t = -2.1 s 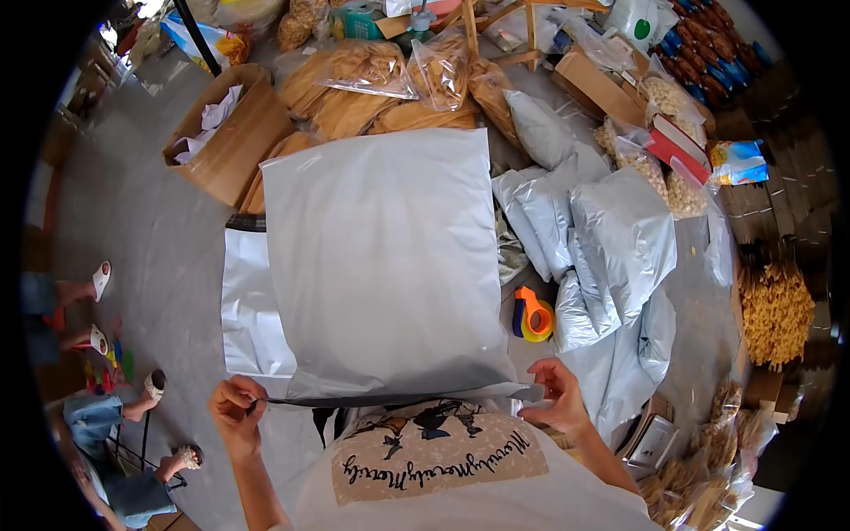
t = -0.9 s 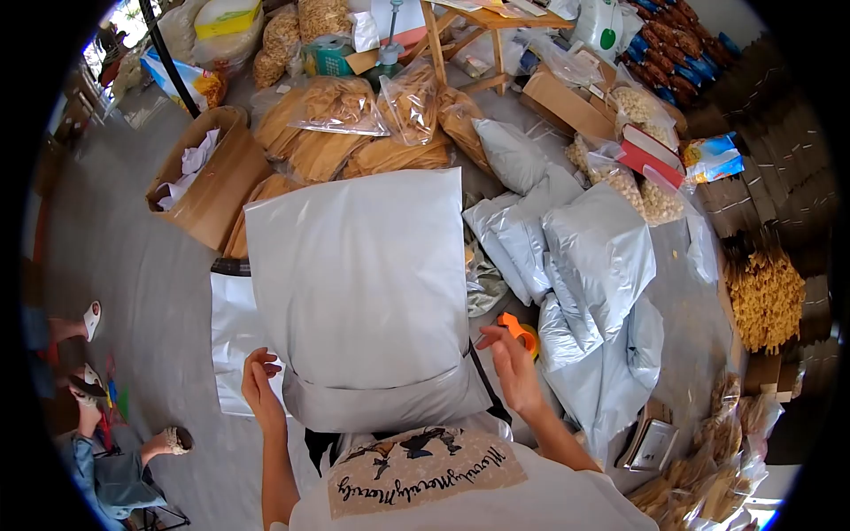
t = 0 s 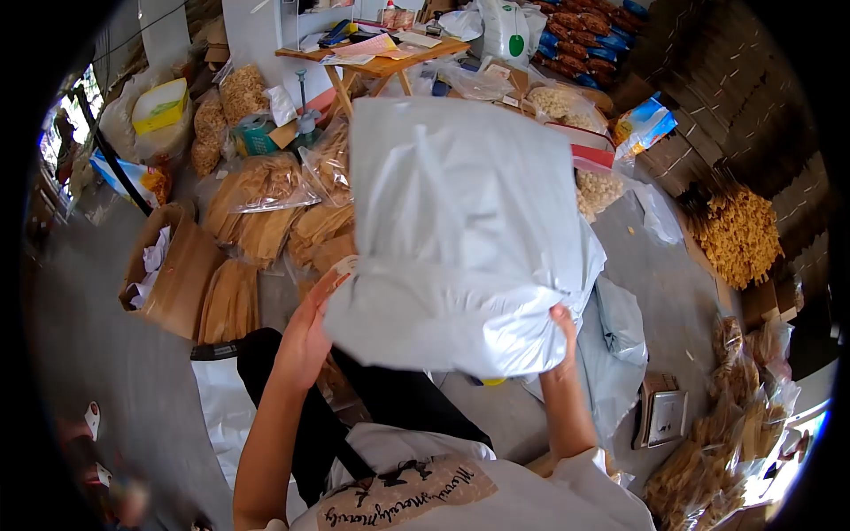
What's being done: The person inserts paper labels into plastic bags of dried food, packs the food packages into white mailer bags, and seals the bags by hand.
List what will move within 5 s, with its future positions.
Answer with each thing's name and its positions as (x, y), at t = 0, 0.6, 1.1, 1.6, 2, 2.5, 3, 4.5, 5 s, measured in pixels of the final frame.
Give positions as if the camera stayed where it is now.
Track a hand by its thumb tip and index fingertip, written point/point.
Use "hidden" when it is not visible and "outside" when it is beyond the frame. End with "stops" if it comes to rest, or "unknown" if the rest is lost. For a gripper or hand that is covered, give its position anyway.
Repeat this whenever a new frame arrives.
filled white mailer bag: (458, 236) (562, 244) (559, 236) stops
clear labeled bag of dried tofu strips: hidden (345, 274) (345, 274) (345, 274) (349, 285) (349, 279) (323, 304) (288, 235) (318, 388)
white mailer bag with black lining: (223, 412) (223, 412) (223, 412) (223, 412) (223, 412) (223, 412) (223, 412) (115, 328) (157, 251)
left hand: (313, 294)/(335, 274) (283, 345)/(290, 335) (361, 378)/(346, 327) (335, 355)/(343, 356) (346, 335)/(354, 335) (356, 314)/(361, 321) (205, 326)/(206, 332) (115, 295)/(114, 292) (219, 293)/(217, 281)
right hand: (552, 309)/(527, 291) (595, 293)/(584, 290) (401, 352)/(398, 363) (332, 341)/(328, 347) (365, 354)/(372, 355) (386, 319)/(382, 300) (345, 334)/(338, 331) (265, 257)/(265, 253) (342, 496)/(338, 487)

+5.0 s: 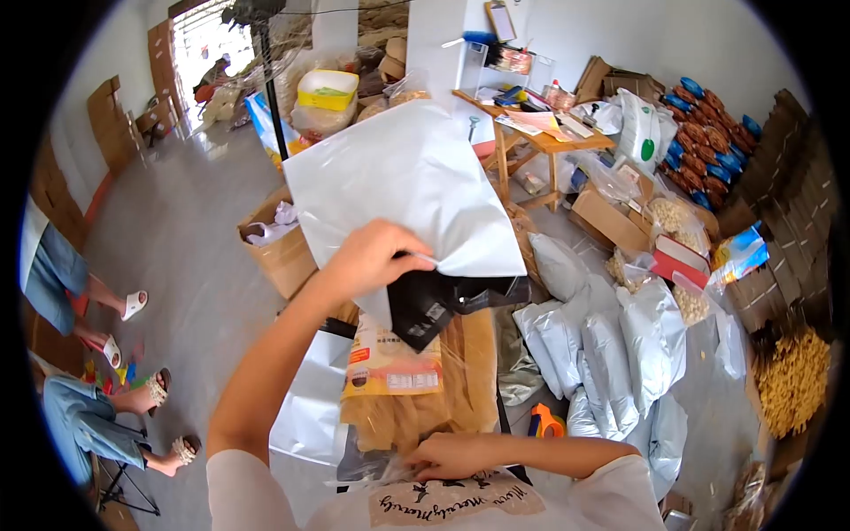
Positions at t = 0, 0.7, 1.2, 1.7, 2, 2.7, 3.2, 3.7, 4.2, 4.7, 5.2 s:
clear labeled bag of dried tofu strips: (418, 385) (420, 363) (420, 363) (420, 363) (420, 363) (429, 404) (449, 389) (507, 401) hidden hidden hidden
white mailer bag with black lining: (405, 206) (452, 234) (419, 244) (436, 237) (424, 283) (417, 314) (424, 323) (430, 345) (437, 349) stops
left hand: (427, 264)/(425, 255) (374, 233)/(380, 220) (340, 244)/(341, 241) (361, 241)/(367, 246) (340, 308)/(349, 321) (352, 371)/(347, 361) (311, 356)/(312, 323) (357, 409)/(373, 385) (354, 424)/(364, 419) (324, 429)/(333, 427) (330, 434)/(330, 435)
right hand: (416, 475)/(410, 468) (536, 254)/(536, 251) (497, 257)/(494, 250) (511, 256)/(511, 254) (522, 325)/(518, 318) (507, 373)/(506, 375) (578, 342)/(571, 342) (459, 419)/(439, 405) (416, 422)/(409, 411) (494, 418)/(492, 398) (520, 431)/(513, 416)

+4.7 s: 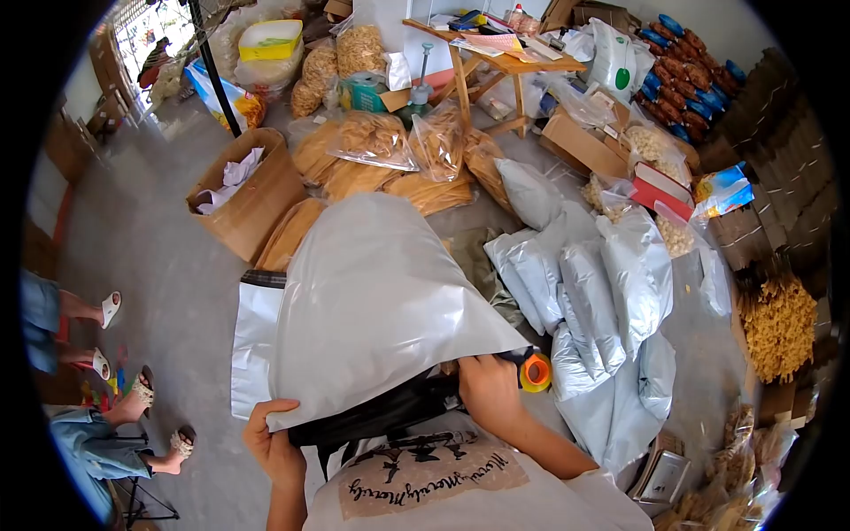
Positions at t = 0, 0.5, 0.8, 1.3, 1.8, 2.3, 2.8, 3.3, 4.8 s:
white mailer bag with black lining: (379, 312) (379, 311) (375, 311) (376, 311) (364, 308) (364, 311) (360, 309) (361, 309) (356, 314)
left hand: (277, 411)/(285, 408) (283, 416)/(284, 417) (265, 417)/(269, 416) (266, 420)/(271, 409) (296, 399)/(277, 373) (265, 387)/(260, 395) (266, 385)/(242, 365) (409, 399)/(427, 372) (331, 407)/(332, 378)
right hand: (464, 375)/(460, 352) (493, 395)/(482, 379) (544, 298)/(557, 285) (533, 338)/(519, 318) (506, 350)/(515, 349) (539, 377)/(527, 355) (490, 380)/(466, 349) (495, 398)/(480, 372) (347, 401)/(323, 383)

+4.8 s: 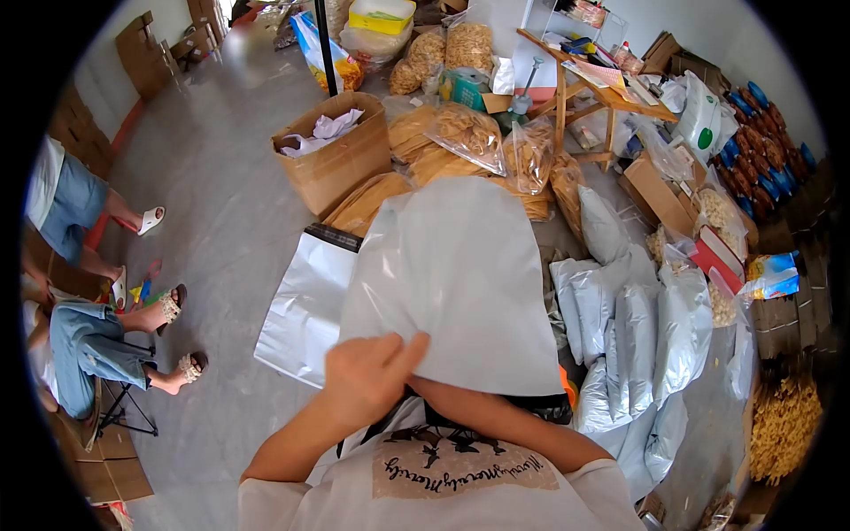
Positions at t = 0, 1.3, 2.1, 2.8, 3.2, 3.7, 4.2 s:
clear labeled bag of dried tofu strips: hidden hidden (433, 196) (461, 258) (509, 272) hidden hidden
white mailer bag with black lining: (452, 285) (458, 294) (478, 225) (476, 257) (476, 239) (474, 292) (472, 298)
left hand: (401, 368)/(417, 338) (406, 390)/(430, 372) (323, 178)/(336, 153) (335, 315)/(322, 199) (384, 271)/(390, 255) (381, 381)/(393, 350) (388, 373)/(385, 378)
right hand: (409, 368)/(393, 344) (515, 409)/(501, 397) (648, 283)/(640, 274) (634, 293)/(631, 291) (642, 303)/(634, 301) (594, 357)/(590, 356) (567, 399)/(562, 389)

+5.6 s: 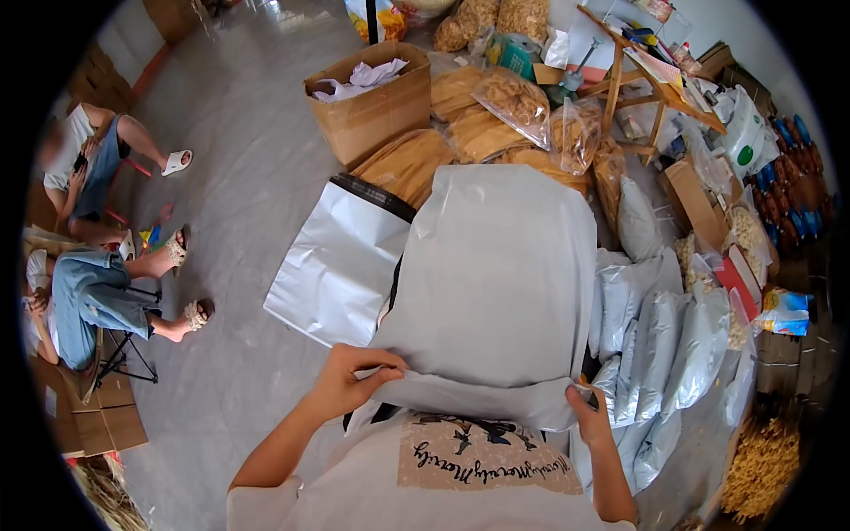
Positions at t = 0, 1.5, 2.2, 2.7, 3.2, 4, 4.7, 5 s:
white mailer bag with black lining: (494, 292) (498, 273) (508, 293) (505, 296) (499, 296) (492, 277) stops
left hand: (395, 363)/(395, 361) (383, 365)/(385, 365) (374, 376)/(358, 370) (372, 376)/(354, 372) (370, 343)/(345, 347) (383, 321)/(371, 324) (389, 315)/(390, 298) (359, 293)/(385, 288)
right hand: (566, 396)/(567, 391) (405, 356)/(407, 350) (696, 327)/(691, 325) (559, 475)/(575, 430) (587, 399)/(591, 403) (551, 361)/(552, 362) (540, 358)/(561, 341) (539, 348)/(530, 344)

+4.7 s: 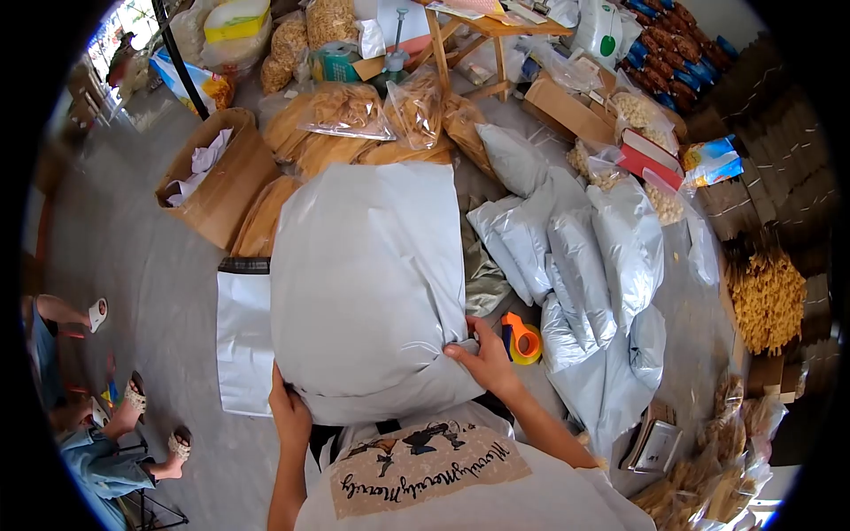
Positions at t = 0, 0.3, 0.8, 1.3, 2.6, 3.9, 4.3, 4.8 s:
white mailer bag with black lining: (372, 289) (370, 296) (381, 281) (476, 171) (516, 156) stops
clear labeled bag of dried tofu sticks: hidden hidden hidden hidden (350, 249) (389, 269) (380, 221) (283, 212)
left hand: (290, 379)/(285, 363) (256, 373)/(279, 356) (275, 332)/(306, 315) (357, 203)/(398, 198) (363, 259)/(373, 260) (377, 322)/(371, 314) (376, 226)/(383, 233) (245, 203)/(255, 209)
right hand: (446, 350)/(465, 321) (440, 342)/(440, 337) (457, 329)/(434, 315) (560, 191)/(546, 185) (381, 216)/(372, 237) (422, 311)/(440, 279) (426, 261)/(408, 266) (416, 305)/(431, 286)

